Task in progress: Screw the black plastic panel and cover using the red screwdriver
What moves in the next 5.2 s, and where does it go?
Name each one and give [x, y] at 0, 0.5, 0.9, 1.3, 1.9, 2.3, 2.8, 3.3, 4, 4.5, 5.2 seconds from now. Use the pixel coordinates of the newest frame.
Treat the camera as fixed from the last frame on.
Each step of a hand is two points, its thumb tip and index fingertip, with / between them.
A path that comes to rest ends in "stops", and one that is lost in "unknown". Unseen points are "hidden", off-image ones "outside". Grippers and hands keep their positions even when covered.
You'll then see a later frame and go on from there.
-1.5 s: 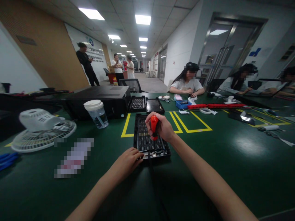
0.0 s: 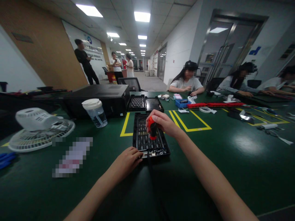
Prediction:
right hand: [152, 117]/[150, 121] [151, 118]/[154, 121] [150, 118]/[155, 121] [150, 118]/[157, 120] [150, 117]/[158, 118] [151, 116]/[151, 122] [151, 119]/[146, 122] [150, 121]/[149, 124] [153, 115]/[151, 123] [156, 115]/[150, 121] [154, 115]/[153, 117]

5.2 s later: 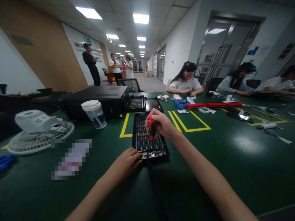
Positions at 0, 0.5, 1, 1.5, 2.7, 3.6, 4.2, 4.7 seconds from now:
right hand: [152, 116]/[151, 118] [152, 117]/[154, 119] [151, 117]/[156, 119] [150, 118]/[158, 120] [148, 118]/[157, 120] [151, 118]/[147, 119] [155, 115]/[151, 123] [155, 118]/[148, 123]

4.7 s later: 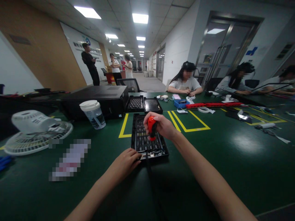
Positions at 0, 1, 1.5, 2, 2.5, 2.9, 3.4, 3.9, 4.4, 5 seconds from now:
right hand: [154, 118]/[147, 123] [152, 118]/[148, 123] [152, 118]/[147, 123] [151, 118]/[146, 123] [150, 118]/[146, 122] [150, 119]/[146, 122] [150, 119]/[146, 122] [150, 120]/[147, 122] [150, 122]/[152, 122] [149, 122]/[156, 121]

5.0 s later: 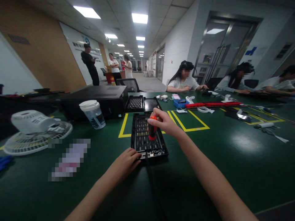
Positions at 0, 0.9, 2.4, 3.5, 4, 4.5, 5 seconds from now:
right hand: [148, 121]/[155, 120] [146, 119]/[156, 120] [147, 118]/[143, 118] [154, 115]/[148, 123] [154, 115]/[148, 122] [153, 115]/[148, 121] [151, 116]/[149, 120]

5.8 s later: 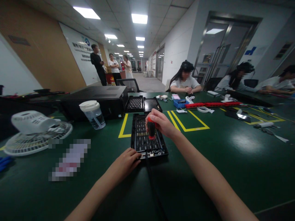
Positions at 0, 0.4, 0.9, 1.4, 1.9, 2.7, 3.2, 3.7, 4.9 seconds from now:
right hand: [151, 116]/[152, 120] [149, 116]/[152, 121] [148, 115]/[154, 120] [149, 115]/[155, 119] [148, 116]/[157, 120] [149, 115]/[157, 120] [147, 118]/[145, 116] [153, 116]/[147, 123] [154, 116]/[151, 120]

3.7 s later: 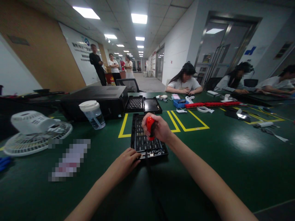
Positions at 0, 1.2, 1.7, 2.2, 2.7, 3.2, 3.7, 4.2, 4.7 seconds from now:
right hand: [152, 116]/[146, 123] [154, 116]/[151, 120] [154, 116]/[153, 119] [155, 115]/[156, 118] [154, 117]/[155, 119] [151, 118]/[154, 120] [151, 116]/[159, 119] [149, 118]/[158, 119] [148, 121]/[153, 120]

